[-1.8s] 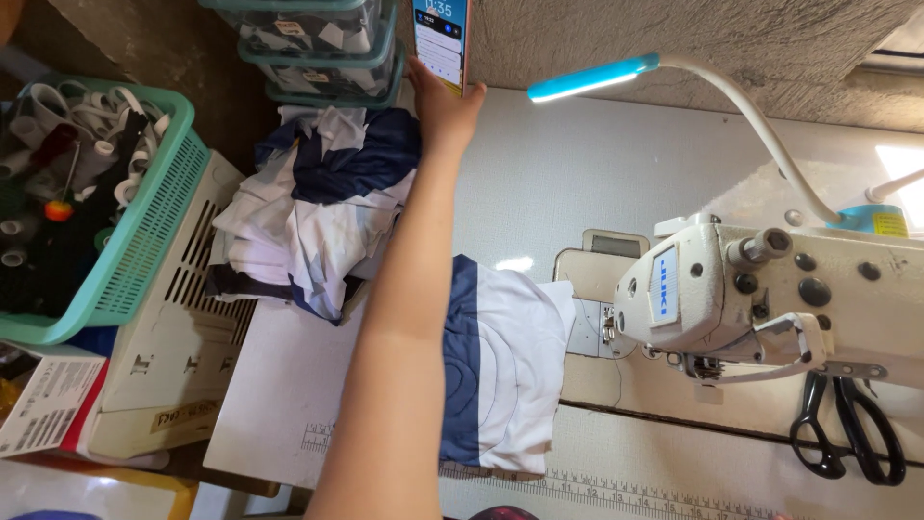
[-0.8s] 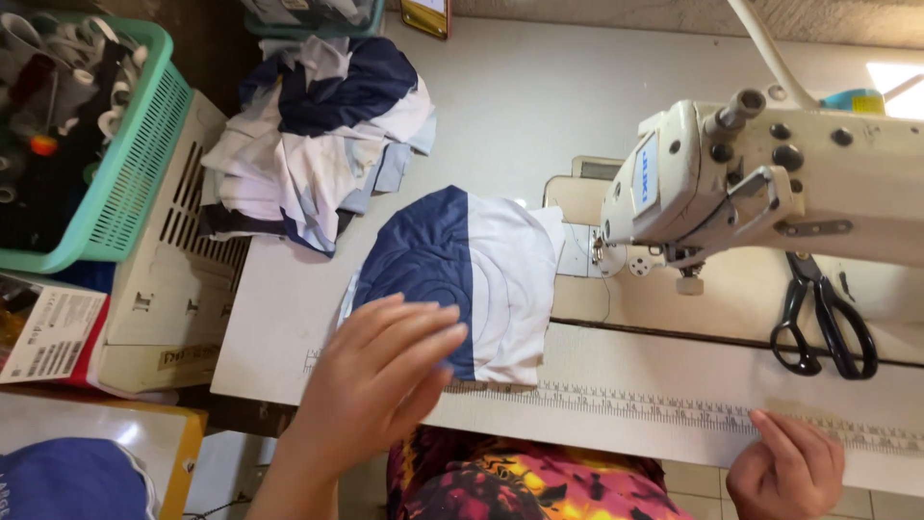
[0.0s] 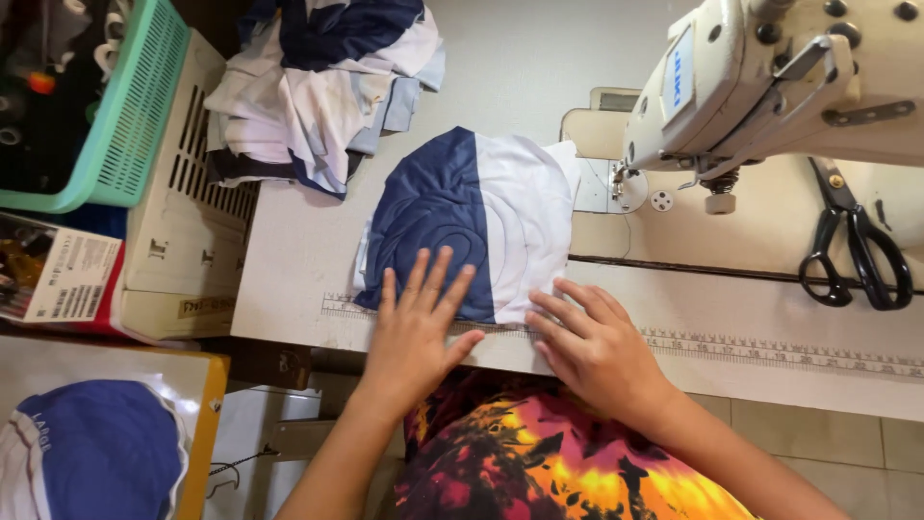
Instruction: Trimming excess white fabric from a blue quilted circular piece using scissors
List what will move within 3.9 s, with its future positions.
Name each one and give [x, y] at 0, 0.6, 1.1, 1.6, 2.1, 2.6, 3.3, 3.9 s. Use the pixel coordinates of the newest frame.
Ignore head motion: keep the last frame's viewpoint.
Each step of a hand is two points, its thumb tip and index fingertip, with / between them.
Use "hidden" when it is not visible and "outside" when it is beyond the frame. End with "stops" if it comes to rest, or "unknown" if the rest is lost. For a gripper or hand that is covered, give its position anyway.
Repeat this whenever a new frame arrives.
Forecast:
blue and white quilted fabric piece: [465, 228] [460, 231] [459, 230] [466, 232] [471, 231] [509, 318] [502, 282] [500, 283]
left hand: [483, 335]/[469, 268] [380, 332]/[359, 279] [518, 291]/[504, 228] [531, 318]/[523, 245] [512, 312]/[510, 309] [481, 185]/[479, 184] [535, 281]/[539, 223] [506, 278]/[512, 214]
right hand: [542, 340]/[525, 316] [547, 343]/[533, 318] [610, 328]/[597, 305] [863, 294]/[887, 268] [757, 285]/[770, 254] [594, 311]/[618, 341] [598, 272]/[614, 217] [609, 325]/[607, 316]

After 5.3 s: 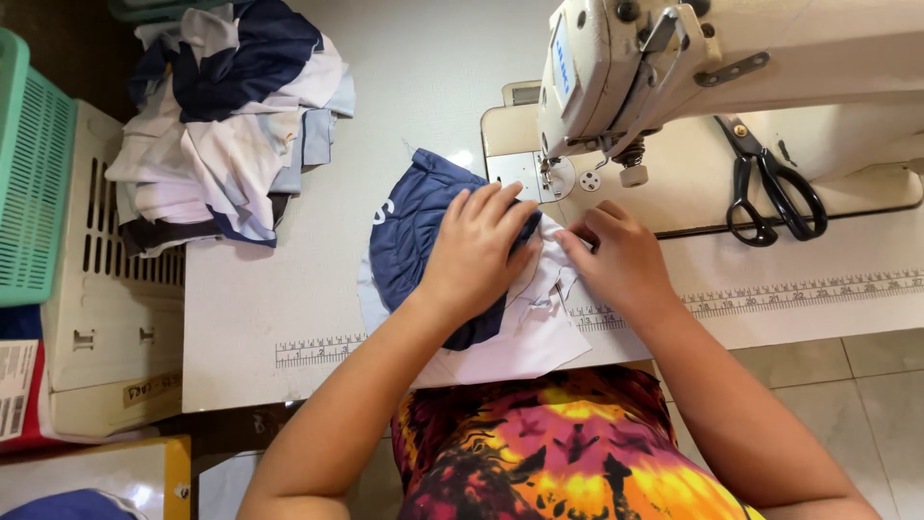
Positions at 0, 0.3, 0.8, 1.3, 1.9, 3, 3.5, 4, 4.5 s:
blue and white quilted fabric piece: [465, 272] [463, 264] [459, 266] [458, 255] [466, 245] [468, 248] [474, 257] [466, 253] [463, 255]
left hand: [531, 246]/[529, 206] [528, 254]/[529, 199] [521, 221]/[521, 196] [543, 201]/[530, 206] [537, 187]/[531, 192] [542, 203]/[529, 206] [472, 114]/[465, 96] [503, 228]/[519, 188] [522, 241]/[536, 196]
right hand: [558, 235]/[574, 233] [566, 203]/[567, 175] [548, 227]/[555, 227] [540, 250]/[541, 244] [575, 218]/[573, 209] [542, 218]/[547, 220] [576, 212]/[582, 210] [573, 213]/[574, 209] [557, 219]/[549, 207]

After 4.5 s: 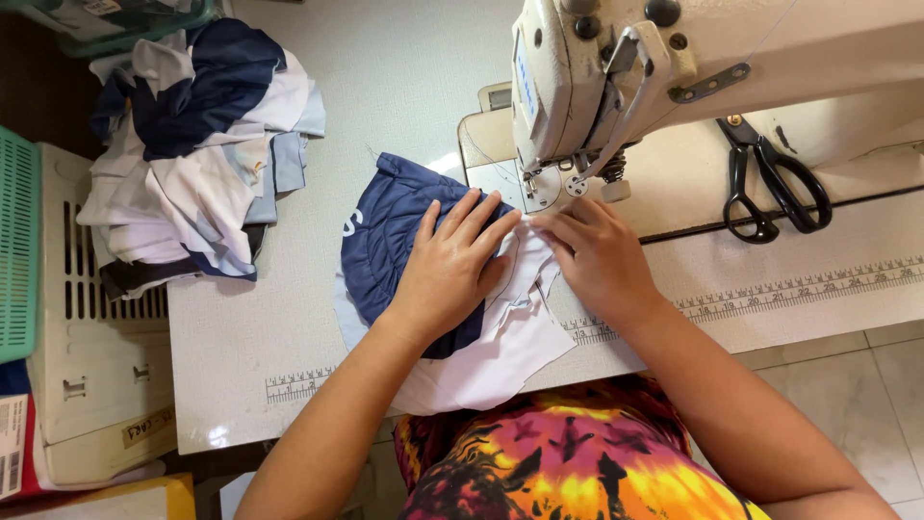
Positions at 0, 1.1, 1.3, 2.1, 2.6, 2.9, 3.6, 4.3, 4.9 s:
blue and white quilted fabric piece: [445, 280] [449, 256] [451, 256] [446, 246] [446, 238] [448, 242] [452, 254] [446, 248] [453, 239]
left hand: [507, 258]/[517, 211] [508, 229]/[518, 189] [508, 229]/[518, 190] [506, 228]/[519, 190] [503, 226]/[520, 192] [504, 228]/[520, 194] [511, 260]/[517, 191] [510, 265]/[514, 188] [514, 255]/[504, 254]
right hand: [542, 232]/[532, 221] [560, 209]/[545, 201] [561, 208]/[545, 202] [565, 210]/[546, 198] [566, 215]/[545, 200] [567, 214]/[547, 201] [574, 242]/[554, 214] [546, 279]/[544, 233] [531, 249]/[533, 239]

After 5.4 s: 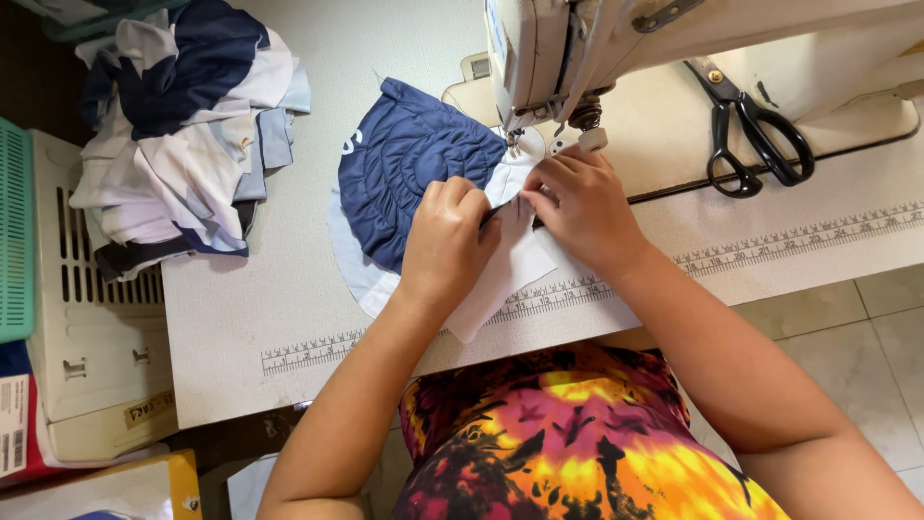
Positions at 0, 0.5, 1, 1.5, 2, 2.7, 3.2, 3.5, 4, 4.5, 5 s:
blue and white quilted fabric piece: [440, 207] [439, 210] [441, 211] [441, 206] [442, 207] [440, 208] [432, 204] [427, 202] [421, 202] [419, 202] [412, 202]
black tailor's scissors: [736, 113] [736, 113] [736, 113] [736, 113] [736, 113] [733, 110] [735, 124] [738, 195] [634, 198] [608, 197] [597, 201]
left hand: [493, 223]/[481, 215] [494, 218]/[480, 217] [515, 206]/[506, 192] [510, 203]/[505, 205] [522, 217]/[513, 219] [540, 288]/[520, 282] [521, 281]/[514, 291] [515, 278]/[514, 276] [508, 278]/[509, 268] [514, 280]/[519, 273] [511, 286]/[516, 278]
right hand: [529, 192]/[532, 190] [544, 200]/[518, 175] [542, 184]/[544, 180] [535, 204]/[530, 196] [546, 201]/[540, 194] [743, 166]/[773, 130] [750, 181]/[766, 169] [774, 267]/[798, 191] [679, 217]/[695, 165] [663, 211]/[663, 158] [646, 197]/[648, 164]

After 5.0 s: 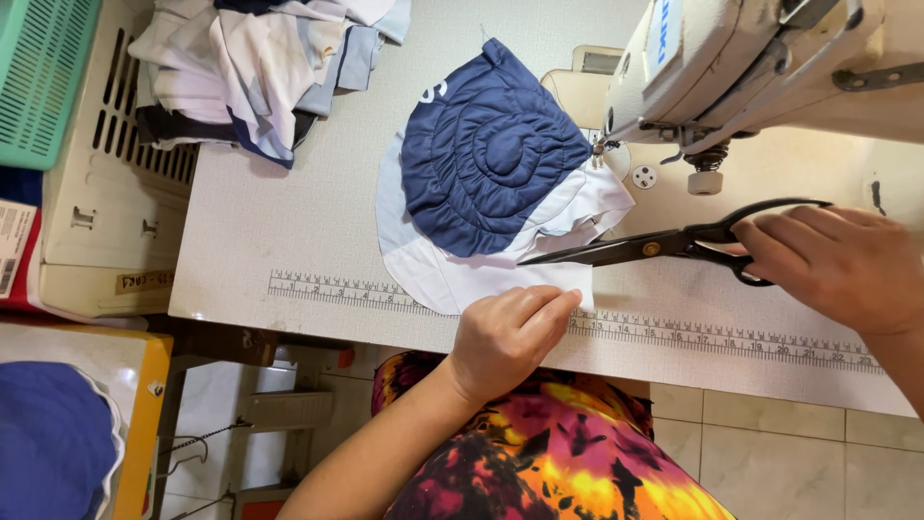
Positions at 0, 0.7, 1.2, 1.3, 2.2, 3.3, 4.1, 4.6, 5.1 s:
blue and white quilted fabric piece: [497, 178] [491, 177] [488, 178] [488, 178] [527, 187] stops
black tailor's scissors: [674, 244] [612, 246] [571, 252] [607, 267] [834, 198] [832, 206] stops
left hand: [567, 301]/[576, 295] [559, 312]/[575, 302] [562, 332]/[574, 323] [584, 380]/[591, 372] [624, 248]/[649, 222] [600, 183]/[604, 178] [611, 194]/[618, 186] [608, 199]/[618, 191] [595, 206]/[595, 196]
right hand: [732, 259]/[747, 226] [666, 264]/[680, 235] [633, 270]/[643, 248] [671, 294]/[675, 258] [816, 267]/[863, 233] [613, 209]/[633, 203] [613, 234]/[605, 200] [631, 252]/[617, 214] [601, 287]/[596, 236]

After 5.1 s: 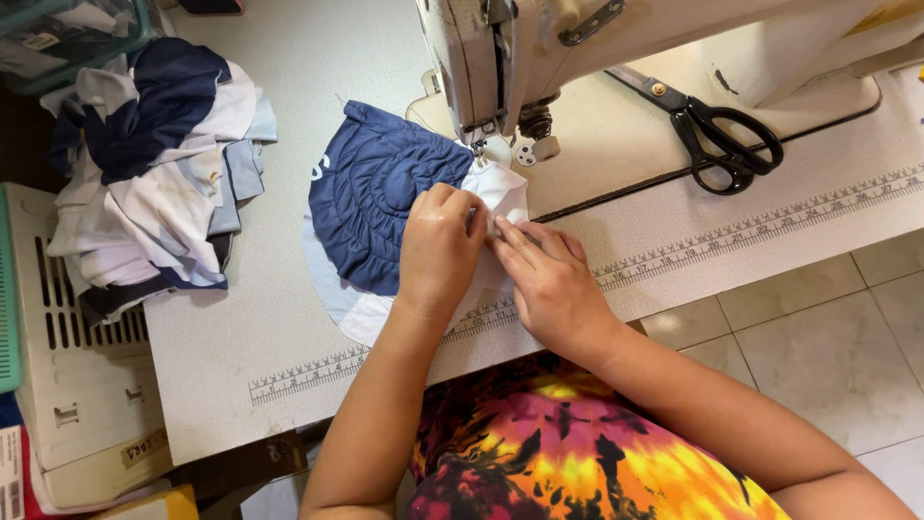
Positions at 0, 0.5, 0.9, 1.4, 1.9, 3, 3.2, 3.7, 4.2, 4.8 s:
left hand: [482, 209]/[476, 201] [471, 205]/[471, 205] [502, 284]/[496, 272] [454, 267]/[458, 265] [483, 289]/[443, 281] [460, 269]/[457, 274] [467, 275]/[463, 274] [454, 269]/[445, 278] [502, 262]/[496, 212] [469, 215]/[456, 152]
right hand: [517, 275]/[490, 236] [492, 238]/[488, 222] [525, 221]/[520, 210] [510, 219]/[506, 212] [489, 215]/[483, 213] [488, 229]/[482, 224] [499, 233]/[491, 231] [497, 250]/[496, 246] [499, 176]/[514, 166] [513, 183]/[496, 176]

